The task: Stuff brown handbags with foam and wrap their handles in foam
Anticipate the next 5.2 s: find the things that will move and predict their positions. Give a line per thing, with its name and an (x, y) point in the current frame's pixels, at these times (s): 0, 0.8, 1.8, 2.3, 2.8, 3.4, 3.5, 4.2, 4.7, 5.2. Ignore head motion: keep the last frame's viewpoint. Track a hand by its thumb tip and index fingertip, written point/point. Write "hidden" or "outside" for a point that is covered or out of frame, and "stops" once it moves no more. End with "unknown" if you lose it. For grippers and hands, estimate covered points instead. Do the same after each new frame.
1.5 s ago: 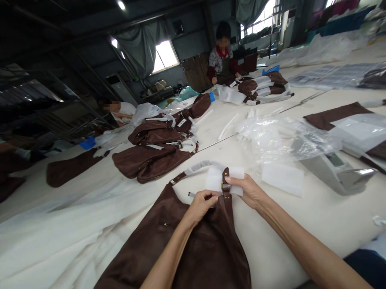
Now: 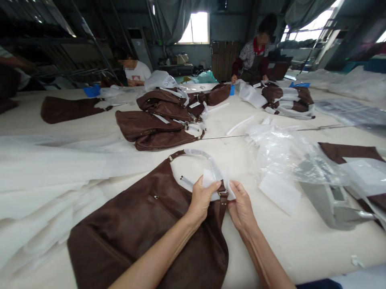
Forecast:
brown leather handbag: (154, 233) (158, 220) (150, 211) (151, 189) (157, 181) (188, 178) (189, 175) (189, 180) (169, 205) (160, 210)
small white foam piece: (217, 183) (205, 185) (208, 185) (210, 186) (222, 188) (230, 188) (230, 188) (228, 188) (229, 190) (228, 191)
clear tape strip: hidden hidden hidden hidden hidden hidden hidden (378, 201) (367, 248) (235, 193)
left hand: (222, 182)/(216, 177) (210, 182)/(212, 181) (212, 180)/(216, 184) (212, 178)/(217, 184) (227, 187)/(229, 186) (234, 189)/(228, 200) (236, 189)/(228, 199) (234, 191)/(227, 197) (232, 190)/(229, 201) (231, 191)/(230, 198)
right hand: (231, 183)/(229, 184) (214, 185)/(213, 194) (208, 191)/(205, 191) (211, 176)/(204, 183) (228, 171)/(218, 177) (318, 206)/(309, 207) (360, 208)/(349, 206) (384, 207)/(377, 214) (362, 237)/(370, 253) (236, 193)/(240, 200)

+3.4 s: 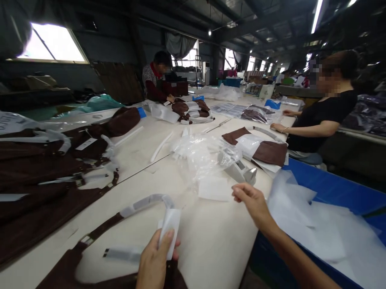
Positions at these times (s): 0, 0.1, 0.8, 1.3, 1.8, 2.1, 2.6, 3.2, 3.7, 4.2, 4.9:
brown leather handbag: (90, 281) (90, 275) (96, 280) outside outside outside outside outside outside outside outside
small white foam piece: (170, 230) (170, 229) (168, 232) (170, 234) (169, 236) (169, 237) (165, 240) (173, 238) (170, 231) (176, 225) (174, 213)
clear tape strip: hidden hidden (255, 163) (266, 193) (176, 232) (173, 234) (171, 236) hidden hidden hidden hidden
left hand: (173, 229)/(175, 244) (174, 227)/(175, 242) (173, 231)/(173, 242) (171, 232)/(176, 245) (171, 234)/(176, 241) (168, 234)/(177, 244) (165, 236)/(173, 239) (170, 229)/(166, 220) (157, 229)/(169, 217) (94, 232)/(90, 231) (83, 269)/(89, 267)
right hand: (235, 189)/(233, 192) (250, 174)/(248, 175) (257, 166)/(258, 170) (261, 188)/(268, 194) (175, 233)/(186, 234) (173, 235)/(185, 236) (173, 236)/(178, 239) (160, 237)/(167, 239) (169, 232)/(174, 240) (172, 223)/(175, 226) (199, 199)/(199, 194)

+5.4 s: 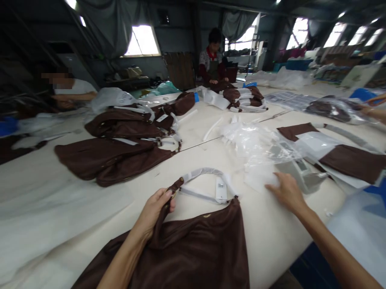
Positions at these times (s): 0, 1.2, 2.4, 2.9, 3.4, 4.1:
brown leather handbag: (181, 253) (169, 267) (179, 270) (176, 267) (171, 263) (182, 240)
small white foam piece: (230, 185) (229, 192) (217, 185) (218, 192) (211, 194) (220, 190)
small white foam piece: (263, 177) (170, 190) (173, 191) stops
left hand: (175, 192)/(172, 197) (169, 194)/(158, 196) (175, 195)/(179, 200) (176, 197)/(182, 196) (169, 195)/(174, 187) (172, 191)/(175, 189)
right hand: (268, 177)/(273, 175) (175, 187)/(177, 183) (180, 189)/(186, 190) (184, 187)/(179, 168) (181, 186)/(176, 188) (180, 188)/(178, 196)

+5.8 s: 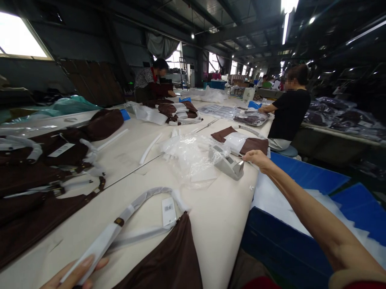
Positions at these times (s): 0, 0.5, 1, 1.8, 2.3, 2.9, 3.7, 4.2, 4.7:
brown leather handbag: hidden (165, 259) outside outside outside (142, 236) outside outside outside
small white foam piece: hidden (178, 209) (173, 217) (158, 237) (154, 234) (164, 210) (158, 215) (152, 219) hidden
small white foam piece: hidden (91, 257) (85, 265) (83, 266) (74, 271) (84, 267) (80, 254) (78, 246) (54, 268)
clear tape strip: (241, 158) (249, 182) (116, 220) (88, 276) hidden hidden hidden hidden hidden
right hand: (242, 159)/(247, 162) (246, 178)/(253, 185) (115, 218)/(129, 221) (83, 275)/(103, 275) (77, 284)/(89, 282) (70, 278)/outside unknown

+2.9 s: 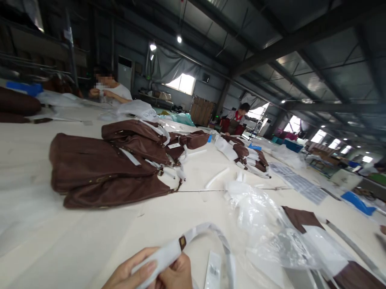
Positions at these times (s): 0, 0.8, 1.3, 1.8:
brown leather handbag: (202, 281) outside outside outside
small white foam piece: (232, 273) (233, 279) (234, 284) hidden
small white foam piece: (160, 259) (167, 246) (172, 237) (155, 241)

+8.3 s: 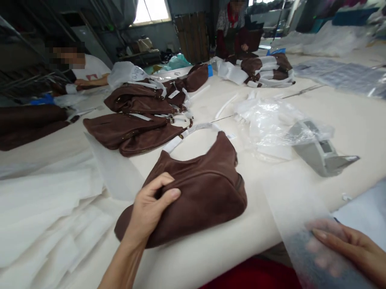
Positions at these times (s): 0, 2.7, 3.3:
brown leather handbag: (190, 193) (206, 191) (190, 185)
small white foam piece: (173, 144) (186, 138) (157, 149)
small white foam piece: (214, 127) (215, 135) hidden
left hand: (180, 190)/(175, 195) (180, 132)/(176, 130) (177, 174)/(170, 181)

